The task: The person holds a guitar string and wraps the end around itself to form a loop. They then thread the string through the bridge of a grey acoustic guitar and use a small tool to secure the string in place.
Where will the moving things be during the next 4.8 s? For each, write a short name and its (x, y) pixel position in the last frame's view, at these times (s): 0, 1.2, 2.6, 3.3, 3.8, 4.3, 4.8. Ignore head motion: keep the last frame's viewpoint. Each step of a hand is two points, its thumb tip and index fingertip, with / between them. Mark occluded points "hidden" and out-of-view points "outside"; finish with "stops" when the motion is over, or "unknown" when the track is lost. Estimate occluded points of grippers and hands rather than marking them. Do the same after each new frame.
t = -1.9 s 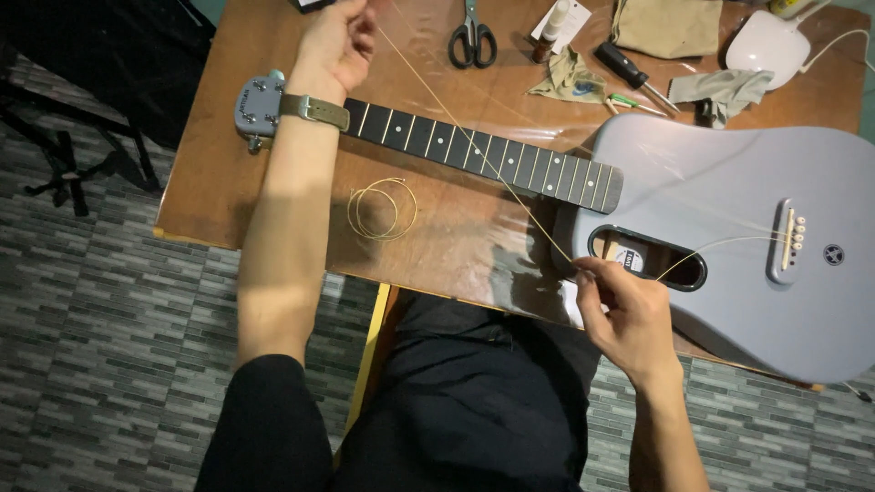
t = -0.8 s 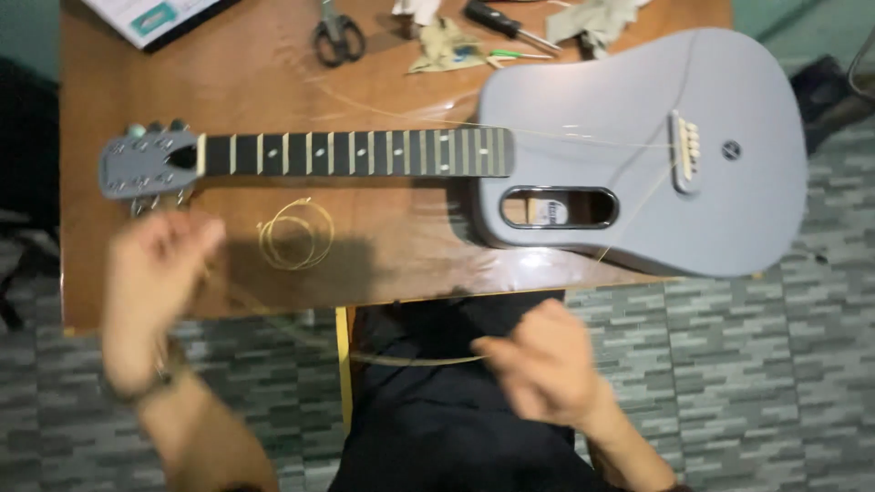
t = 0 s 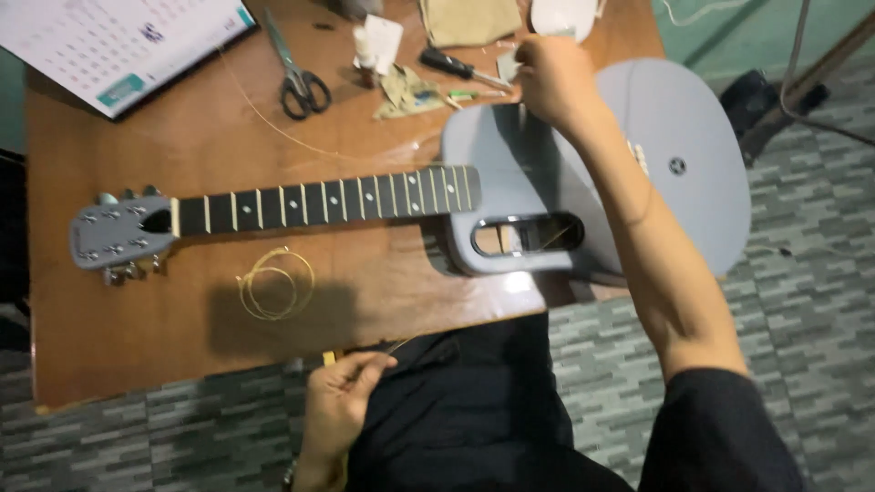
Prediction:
bronze guitar string: (458, 301) (407, 248) (425, 217) (421, 201) stops
black-handled screwdriver: (461, 68) (725, 224) (668, 233) (662, 218) (652, 218) stops
left hand: (382, 361)/(394, 362) (341, 275)/(343, 273) (325, 232)/(325, 234) (328, 211)/(330, 214) stops
right hand: (535, 74)/(531, 74) (703, 223)/(737, 219) (670, 248)/(673, 227) (662, 234)/(661, 213) (647, 237)/(659, 214) (651, 236)/(656, 217) (639, 240)/(654, 214)

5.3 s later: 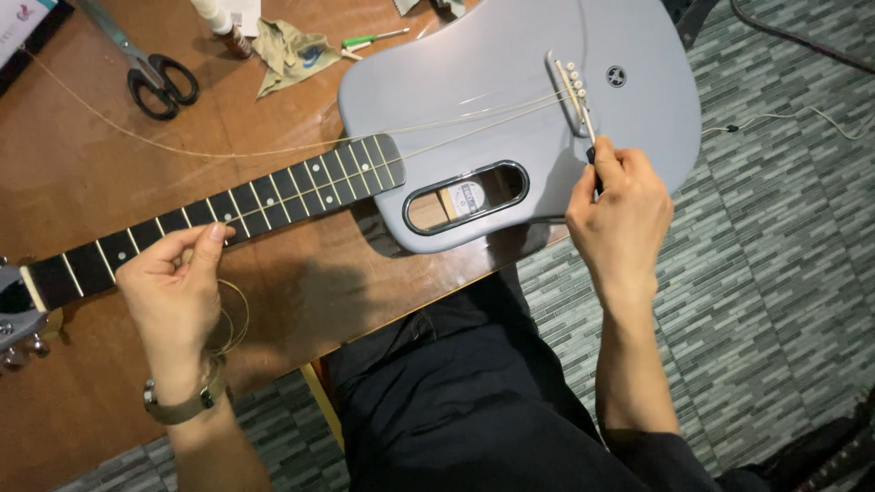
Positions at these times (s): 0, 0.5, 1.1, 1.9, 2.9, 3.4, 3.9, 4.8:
bronze guitar string: (328, 184) (325, 181) (321, 184) (321, 183) (321, 184) (320, 185) (319, 184) (303, 190)
black-handled screwdriver: (593, 148) (599, 151) (599, 150) (586, 151) (578, 146) (572, 143) (612, 89) outside
white bridge pin: (581, 93) (581, 93) (581, 93) (581, 93) (581, 93) (581, 93) (581, 94) (443, 30)
right hand: (594, 170)/(596, 141) (603, 170)/(604, 140) (604, 167)/(604, 140) (585, 166)/(592, 141) (575, 164)/(582, 136) (567, 167)/(576, 141) (588, 102)/(606, 90) (462, 2)/(477, 4)

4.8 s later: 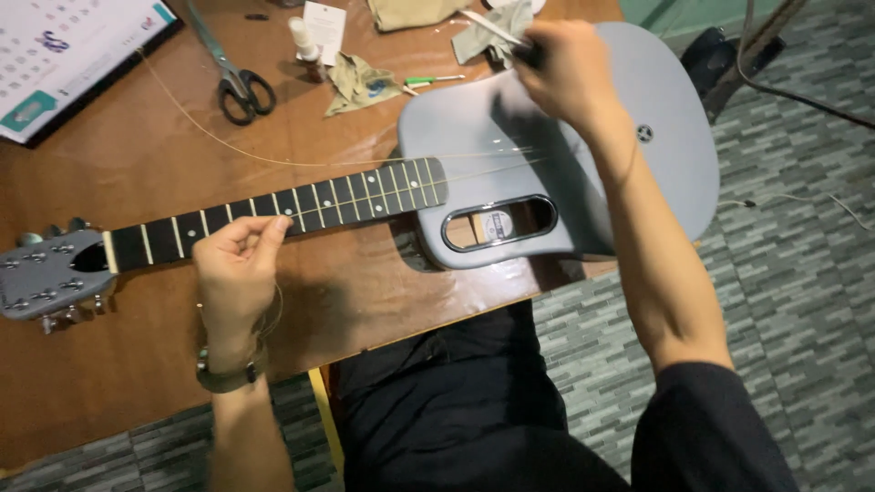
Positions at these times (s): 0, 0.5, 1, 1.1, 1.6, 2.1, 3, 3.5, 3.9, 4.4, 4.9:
bronze guitar string: (362, 200) (361, 198) (379, 196) (379, 196) (379, 198) (378, 193) (379, 175) (379, 173) (378, 173) (376, 173) (357, 178)
black-handled screwdriver: (517, 45) (465, 28) (642, 187) (636, 188) (630, 183) (615, 176) (618, 179) (621, 181) (626, 121) (650, 108) (431, 21)
white bridge pin: (497, 76) (427, 33) stops
white bridge pin: (613, 134) (613, 134) (613, 134) (613, 134) (613, 134) (613, 134) (613, 134) (613, 134) (611, 130) (620, 119) (520, 80)
left hand: (284, 220)/(289, 224) (285, 218)/(289, 220) (288, 220)/(291, 222) (288, 220)/(291, 222) (287, 220)/(291, 224) (287, 218)/(288, 221) (270, 199)/(266, 236) (272, 194)/(271, 232) (271, 194)/(267, 235) (275, 192)/(273, 226) (263, 194)/(259, 232)
right hand: (520, 61)/(533, 65) (460, 46)/(456, 27) (642, 197)/(648, 180) (635, 200)/(642, 177) (633, 194)/(641, 209) (608, 200)/(624, 178) (621, 193)/(627, 175) (626, 197)/(627, 177) (615, 135)/(616, 144) (630, 118)/(628, 122) (451, 39)/(454, 39)

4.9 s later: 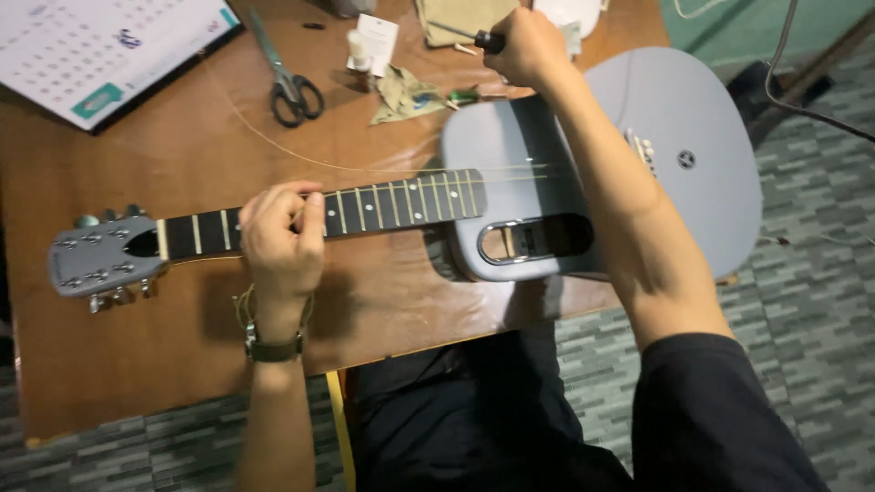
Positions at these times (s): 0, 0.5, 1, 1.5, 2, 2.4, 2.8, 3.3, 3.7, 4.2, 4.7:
bronze guitar string: (403, 187) (411, 188) (425, 188) stops
black-handled screwdriver: (481, 38) (659, 107) (689, 205) (660, 203) (668, 205) (662, 196) (653, 198) (662, 196) (656, 198) (688, 155) (702, 124)
white bridge pin: (563, 101) (483, 66) stops
white bridge pin: (648, 152) (648, 152) (648, 152) (648, 152) (648, 152) (648, 152) (648, 152) (648, 152) (648, 152) (648, 152) (665, 136)
right hand: (499, 57)/(502, 58) (651, 123)/(659, 90) (688, 214)/(694, 193) (656, 220)/(671, 198) (668, 218)/(676, 199) (661, 213)/(669, 195) (645, 216)/(664, 190) (662, 212)/(667, 212) (666, 226)/(667, 193) (663, 166)/(672, 168) (675, 134)/(676, 136)

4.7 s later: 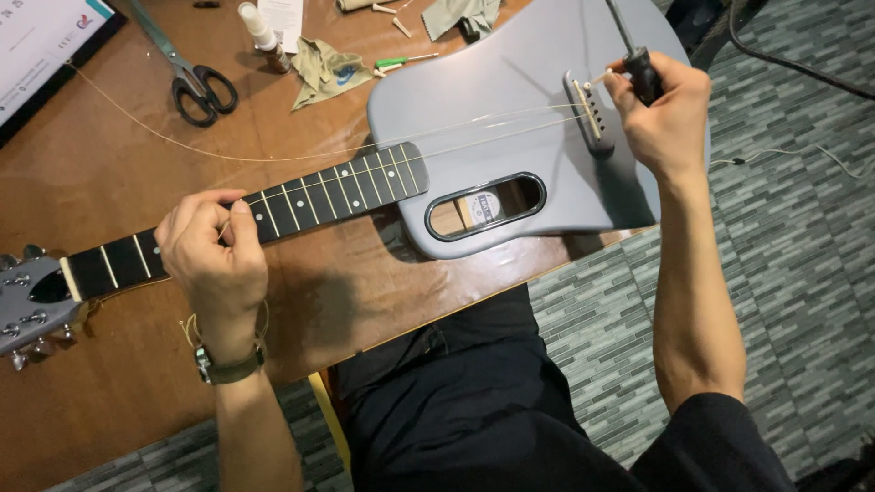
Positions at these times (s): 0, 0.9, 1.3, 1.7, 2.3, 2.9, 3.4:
black-handled screwdriver: (636, 60) (608, 72) (625, 140) (618, 127) (610, 129) (602, 135) (597, 140)
white bridge pin: (600, 78) (411, 7) (411, 7) (411, 7) hidden hidden hidden
right hand: (610, 75)/(611, 77) (605, 85)/(611, 66) (628, 152)/(630, 128) (633, 139)/(634, 147) (624, 147)/(627, 158) (603, 150)/(613, 140) (593, 155)/(602, 145)

